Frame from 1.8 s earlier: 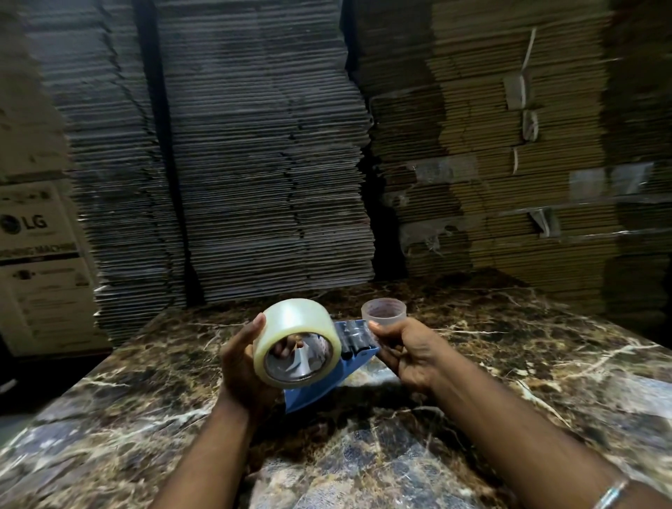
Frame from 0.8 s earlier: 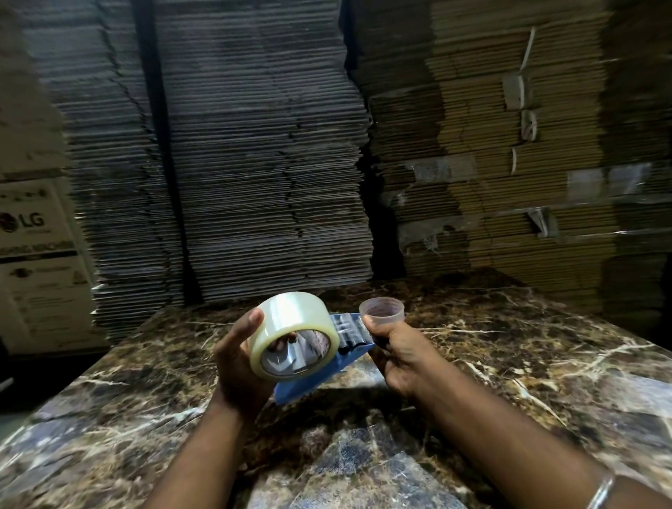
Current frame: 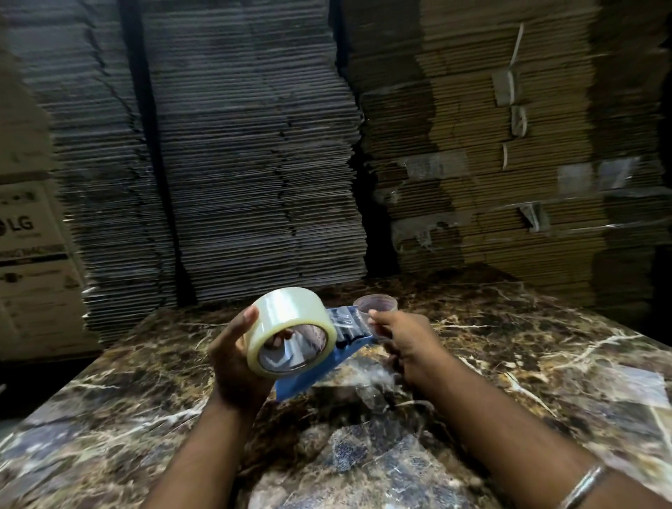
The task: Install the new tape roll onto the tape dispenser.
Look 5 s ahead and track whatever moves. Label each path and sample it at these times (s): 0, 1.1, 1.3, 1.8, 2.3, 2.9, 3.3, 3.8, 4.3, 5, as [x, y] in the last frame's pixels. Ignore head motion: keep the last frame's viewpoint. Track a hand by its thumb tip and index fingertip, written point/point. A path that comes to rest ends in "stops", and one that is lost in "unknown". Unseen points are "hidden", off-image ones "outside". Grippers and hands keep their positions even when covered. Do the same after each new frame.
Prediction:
clear packing tape roll: [290, 332] [260, 332] [263, 333] [266, 332] [270, 335] [278, 335] [297, 337] [317, 334] [324, 335] [329, 342]
blue tape dispenser: [321, 362] [292, 360] [293, 362] [293, 362] [296, 367] [300, 371] [313, 376] [330, 383] [333, 386] [335, 390]
left hand: [261, 306]/[280, 316] [234, 310]/[254, 306] [237, 311]/[258, 305] [242, 311]/[262, 305] [249, 312]/[271, 308] [258, 307]/[276, 309] [275, 302]/[285, 312] [302, 302]/[313, 319] [311, 308]/[318, 330] [330, 339]/[323, 356]
right hand: [368, 316]/[365, 323] [334, 379]/[334, 377] [334, 381]/[338, 375] [332, 382]/[356, 369] [351, 353]/[353, 353] [345, 382]/[341, 355] [336, 343]/[345, 344] [324, 320]/[326, 331] [326, 319]/[324, 327] [333, 348]/[335, 344]

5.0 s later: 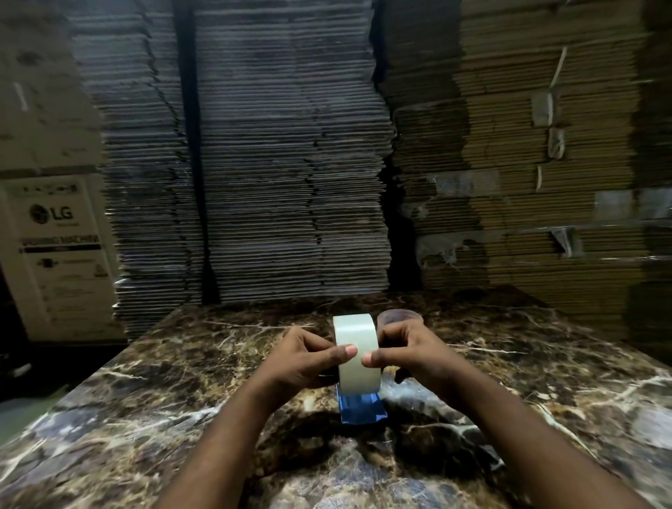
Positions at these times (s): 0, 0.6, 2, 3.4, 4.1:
clear packing tape roll: [357, 354] [357, 369] [334, 378] [320, 382] [323, 381]
left hand: [361, 351]/[349, 368] [363, 407]/[353, 409] [303, 355]/[325, 346] [299, 346]/[315, 359] [301, 350]/[315, 358]
right hand: [362, 361]/[362, 356] [379, 408]/[365, 391] [375, 336]/[380, 364] [366, 352]/[374, 364] [380, 360]/[382, 357]

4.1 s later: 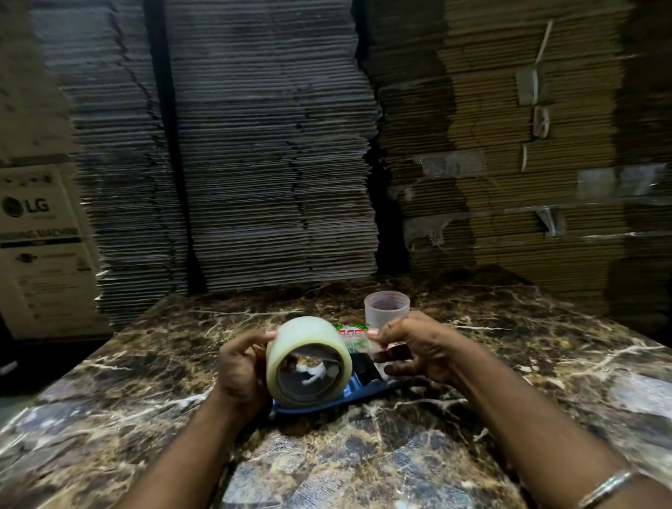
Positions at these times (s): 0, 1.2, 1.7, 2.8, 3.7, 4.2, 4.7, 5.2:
clear packing tape roll: [309, 363] [308, 363] [308, 362] [307, 362] [308, 363] [308, 362] [323, 359] [322, 356]
blue tape dispenser: [349, 391] [349, 389] [349, 389] [347, 387] [345, 391] [334, 395] [337, 394] [340, 392]
left hand: [285, 333]/[300, 341] [292, 320]/[310, 334] [280, 331]/[295, 338] [283, 322]/[305, 334] [283, 332]/[303, 335] [263, 341]/[286, 355] [308, 417]/[305, 357] [310, 406]/[304, 356]
right hand: [366, 341]/[368, 338] [381, 339]/[376, 338] [382, 340]/[379, 339] [370, 360]/[382, 359] [387, 375]/[376, 354] [361, 400]/[359, 361] [374, 395]/[369, 359] [368, 397]/[372, 360]

